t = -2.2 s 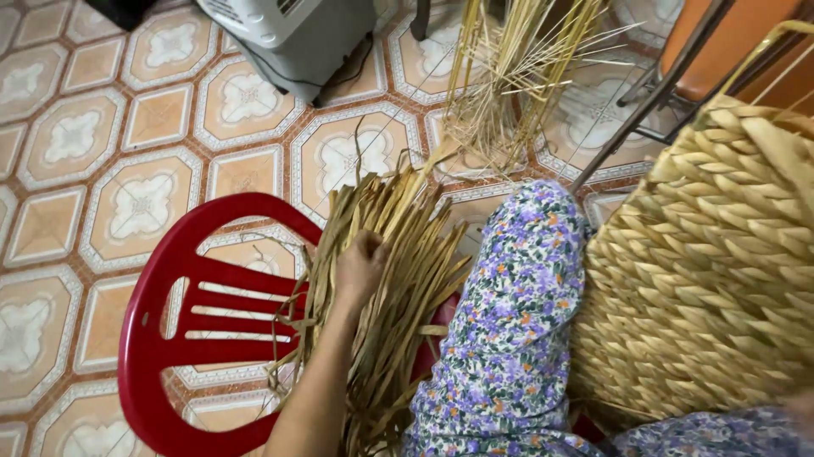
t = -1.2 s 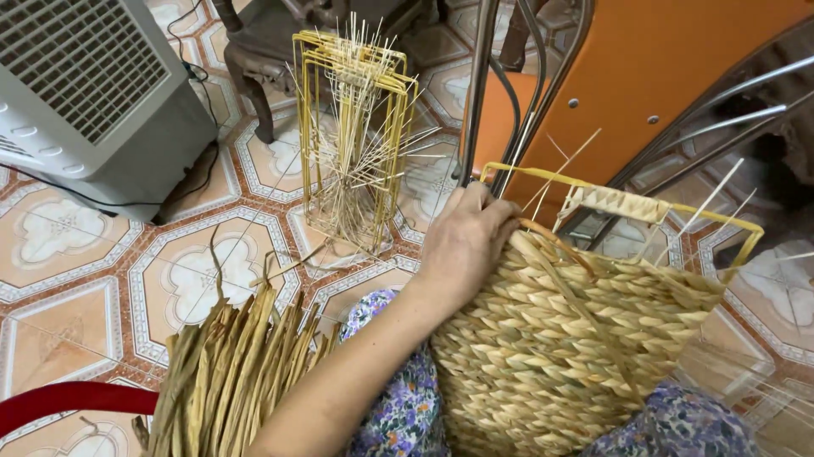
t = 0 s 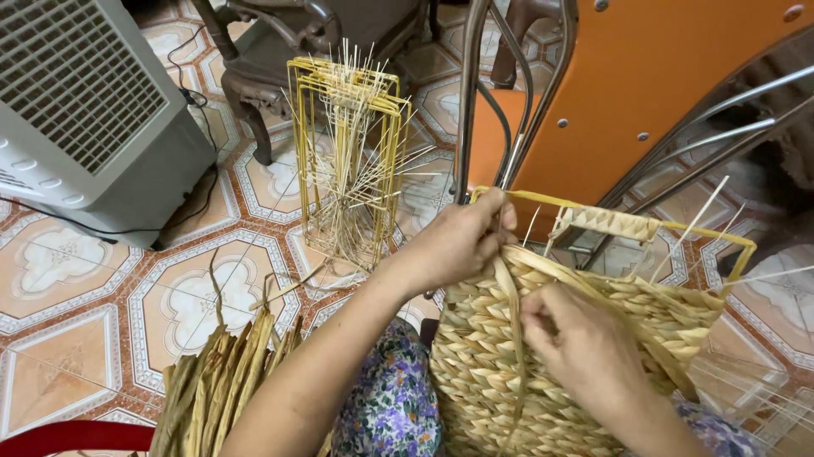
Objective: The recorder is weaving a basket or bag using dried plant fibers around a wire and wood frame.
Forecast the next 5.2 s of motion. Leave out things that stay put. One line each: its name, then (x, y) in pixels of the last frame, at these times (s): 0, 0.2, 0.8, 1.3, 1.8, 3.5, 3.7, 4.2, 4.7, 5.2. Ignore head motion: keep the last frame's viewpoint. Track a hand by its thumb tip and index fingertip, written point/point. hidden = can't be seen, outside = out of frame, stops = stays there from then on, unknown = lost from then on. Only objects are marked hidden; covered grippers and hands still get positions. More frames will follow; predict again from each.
woven basket panel on yellow wire frame: (566, 336) (560, 335) (555, 339) (551, 343) (553, 348) (552, 348) (549, 344) (552, 346) stops
long dried fiber strand: (591, 289) (569, 270) (617, 209) (632, 272) (600, 280) (608, 289) (596, 283) (584, 278) (582, 287) (725, 273)
thin wooden stick: hidden hidden hidden hidden hidden hidden (642, 196) (542, 191) (527, 199) (528, 210)
left hand: (500, 233)/(503, 220) (503, 231)/(508, 230) (516, 235)/(505, 231) (522, 236)/(517, 236) (527, 236)/(526, 227) (526, 260)/(517, 228) (516, 260)/(521, 222) (515, 262)/(522, 228) (528, 240)/(520, 240) (535, 248)/(531, 248)
right hand: (525, 322)/(536, 305) (524, 302)/(541, 293) (545, 257)/(548, 247) (542, 258)/(546, 240) (585, 282)/(611, 286) outside/(802, 320) (640, 212)/(646, 206) (548, 201)/(547, 197) (533, 281)/(554, 268) (568, 264)/(558, 251)

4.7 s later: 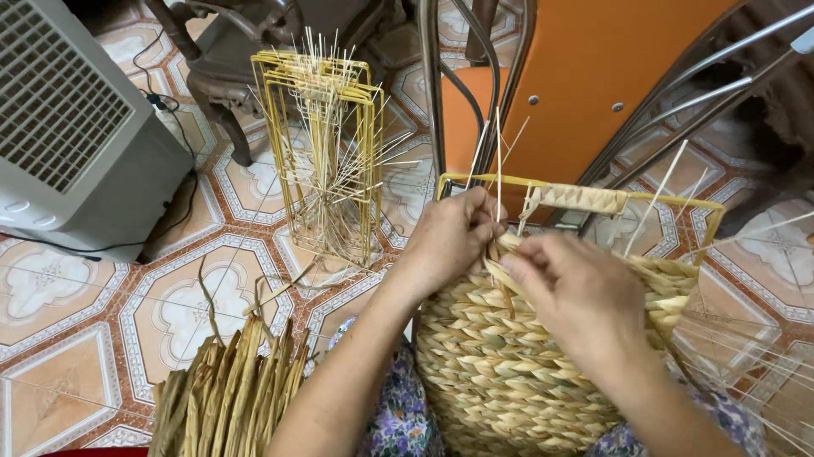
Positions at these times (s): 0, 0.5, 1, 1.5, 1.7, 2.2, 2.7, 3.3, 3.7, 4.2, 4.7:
woven basket panel on yellow wire frame: (541, 330) (545, 333) (544, 332) (546, 338) (547, 337) (547, 334) (546, 341) (540, 345) (536, 342) (541, 347) (543, 344)
long dried fiber strand: (560, 269) (697, 245) (681, 269) (619, 132) (623, 125) (554, 117) (550, 108) (526, 107) (519, 132) (538, 137) (542, 156)
thin wooden stick: (499, 184) (499, 196) (522, 186) (525, 187) (549, 192) (548, 188) (540, 201) (540, 201) (540, 201) (505, 178) (515, 176)
right hand: (511, 266)/(532, 252) (543, 247)/(533, 234) (557, 251)/(579, 239) (535, 243)/(527, 230) (553, 239)/(546, 223) (527, 226)/(522, 222) (538, 229)/(538, 233) (535, 228)/(533, 237) (535, 233)/(531, 212) (572, 243)/(560, 232) (566, 270)/(559, 256)

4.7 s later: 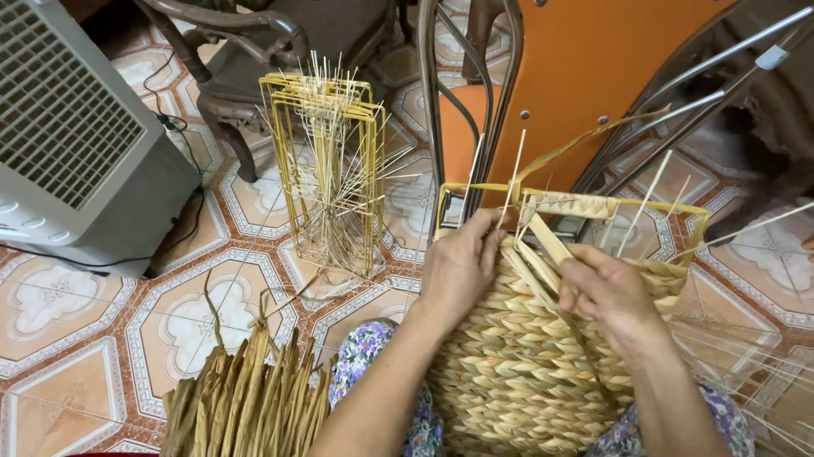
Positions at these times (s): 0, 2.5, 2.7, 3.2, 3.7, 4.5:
long dried fiber strand: (541, 163) (577, 88) (423, 113) (367, 122) (469, 116) (549, 95)
left hand: (500, 230)/(498, 221) (528, 231)/(521, 217) (509, 223)/(507, 216) (504, 222)/(508, 219) (516, 238)/(521, 225) (502, 225)/(501, 212)
right hand: (567, 269)/(560, 257) outside (542, 234)/(550, 230) (541, 244)/(543, 236) (536, 231)/(548, 224) (530, 241)/(527, 211)

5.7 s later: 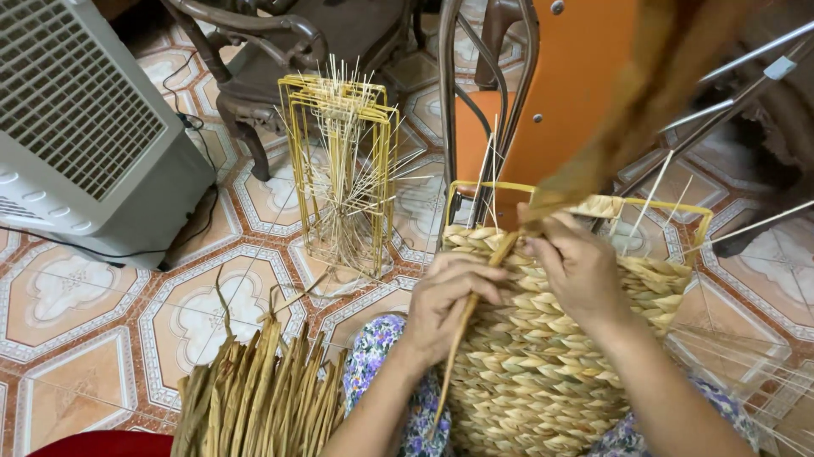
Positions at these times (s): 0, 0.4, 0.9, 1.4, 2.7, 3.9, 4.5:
long dried fiber strand: (623, 127) (370, 175) (453, 140) (451, 236) (464, 262) (417, 229) (451, 219)
thin wooden stick: hidden hidden (537, 234) (514, 215) hidden (520, 169) (535, 180)
left hand: (478, 287)/(495, 290) (495, 226)/(495, 217) (510, 243)/(510, 232) (509, 235)/(514, 214) (523, 220)/(529, 190) (483, 269)/(480, 223) (477, 222)/(461, 216)
right hand: (535, 236)/(527, 210) (515, 221)/(508, 210) (517, 220)/(508, 207) (518, 213)/(512, 205) (521, 204)/(515, 194) (503, 210)/(504, 206) (488, 214)/(488, 206)

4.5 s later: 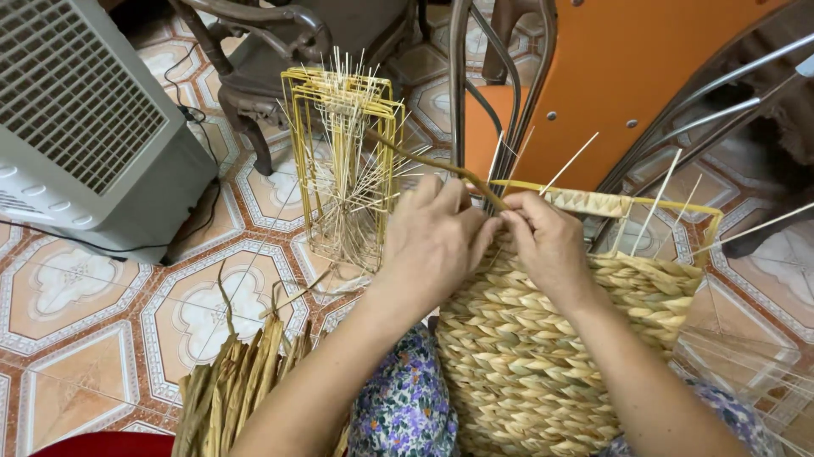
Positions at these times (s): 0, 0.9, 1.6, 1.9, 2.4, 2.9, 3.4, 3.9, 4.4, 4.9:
woven basket panel on yellow wire frame: (566, 330) (564, 327) (560, 329) (557, 328) (550, 323) (563, 325) (574, 331) (571, 326) (564, 323) (546, 325)
long dried fiber strand: (464, 218) (456, 253) (336, 147) (443, 156) (440, 190) (448, 240) (453, 229) (460, 233) (436, 254) (428, 260)
left hand: (492, 222)/(475, 215) (461, 241)/(450, 202) (467, 223)/(458, 210) (475, 194)/(477, 197) (429, 228)/(451, 203) (447, 229)/(435, 221) (441, 235)/(447, 225) (458, 240)/(450, 236) (459, 194)/(475, 191) (390, 203)/(398, 201)
right hand: (503, 213)/(502, 204) (503, 212)/(504, 207) (486, 214)/(484, 205) (498, 211)/(499, 202) (477, 210)/(464, 210) (471, 209)/(474, 205) (494, 201)/(493, 196) (472, 210)/(478, 192) (472, 222)/(468, 209) (444, 204)/(432, 184)

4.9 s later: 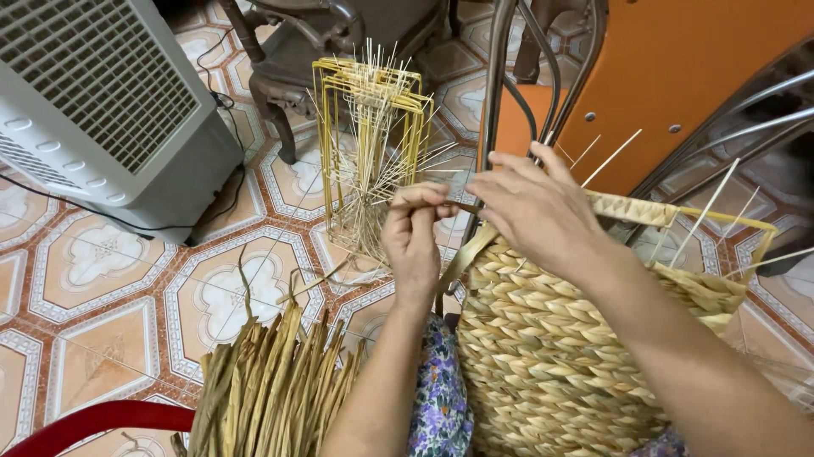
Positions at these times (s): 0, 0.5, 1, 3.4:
woven basket panel on yellow wire frame: (585, 330) (597, 331) (599, 331) (539, 307)
long dried fiber strand: (464, 258) (446, 223) hidden (514, 274)
left hand: (429, 198)/(436, 196) (494, 258)/(458, 223) (485, 207)/(491, 202) (415, 235)/(423, 221)
right hand: (484, 202)/(473, 181) (470, 204)/(473, 196) (477, 205)/(487, 200) (654, 373)/(643, 383)

